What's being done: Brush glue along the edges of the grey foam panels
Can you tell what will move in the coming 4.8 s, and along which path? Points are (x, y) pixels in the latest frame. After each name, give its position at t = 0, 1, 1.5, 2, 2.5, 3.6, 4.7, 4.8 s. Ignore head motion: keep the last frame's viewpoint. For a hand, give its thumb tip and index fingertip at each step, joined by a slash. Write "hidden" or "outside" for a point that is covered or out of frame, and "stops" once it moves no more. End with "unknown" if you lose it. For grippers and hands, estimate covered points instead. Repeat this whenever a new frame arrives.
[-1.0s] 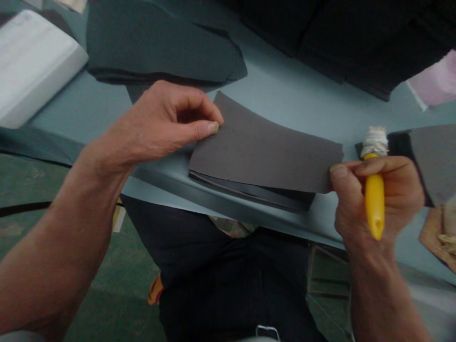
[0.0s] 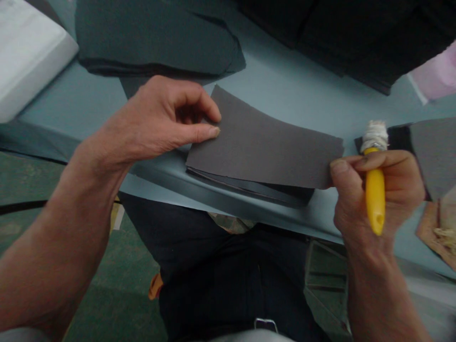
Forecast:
yellow-handled glue brush: (375, 175) (368, 179) (369, 186) (367, 188) (363, 188) (360, 189) (355, 188) (355, 188)
right hand: (327, 166)/(357, 169) (324, 167)/(347, 175) (325, 174)/(345, 179) (321, 178)/(343, 184) (317, 180)/(341, 182) (316, 186)/(338, 189) (313, 188)/(335, 188) (312, 188)/(332, 188)

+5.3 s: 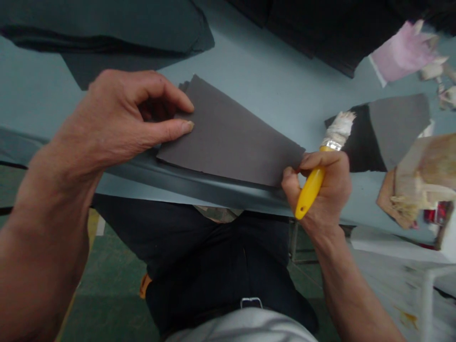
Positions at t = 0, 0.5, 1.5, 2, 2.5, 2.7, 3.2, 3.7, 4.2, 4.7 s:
grey foam panel: (228, 140) (232, 141) (232, 135) (232, 134) (241, 138) (238, 140) (248, 139) (246, 135) stops
right hand: (285, 171)/(302, 169) (286, 172)/(302, 171) (289, 170)/(300, 171) (289, 167)/(301, 170) (285, 170)/(297, 169) (284, 170)/(297, 169) (285, 168)/(299, 170) (287, 163)/(302, 169) stops

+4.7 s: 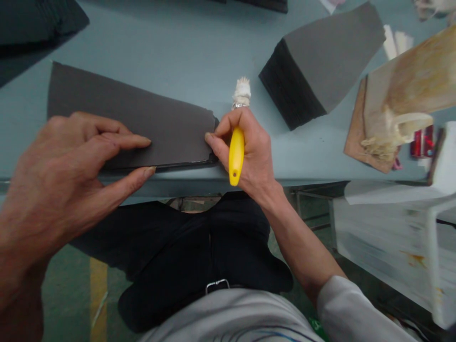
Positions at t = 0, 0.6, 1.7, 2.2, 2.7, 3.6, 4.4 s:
yellow-handled glue brush: (238, 132) (237, 132) (235, 134) (225, 130) (201, 134) (211, 130) (179, 142)
left hand: (146, 168)/(146, 139) (149, 167)/(145, 139) (151, 166)/(148, 140) (141, 166)/(147, 146) (140, 166)/(144, 147) (144, 149)/(150, 130) (141, 149)/(149, 133)
right hand: (205, 137)/(217, 139) (206, 139)/(218, 141) (211, 148)/(214, 141) (206, 144)/(196, 145) (180, 139)/(182, 143) (197, 129)/(190, 137) (164, 147)/(152, 142)

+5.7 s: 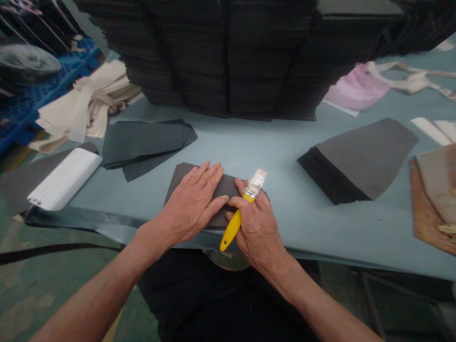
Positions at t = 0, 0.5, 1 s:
yellow-handled glue brush: (242, 209) (243, 208) (262, 212)
left hand: (224, 198)/(223, 171) (216, 193)/(203, 165) (211, 183)/(197, 159)
right hand: (230, 211)/(226, 203) (229, 211)/(227, 204) (246, 216)/(246, 205)

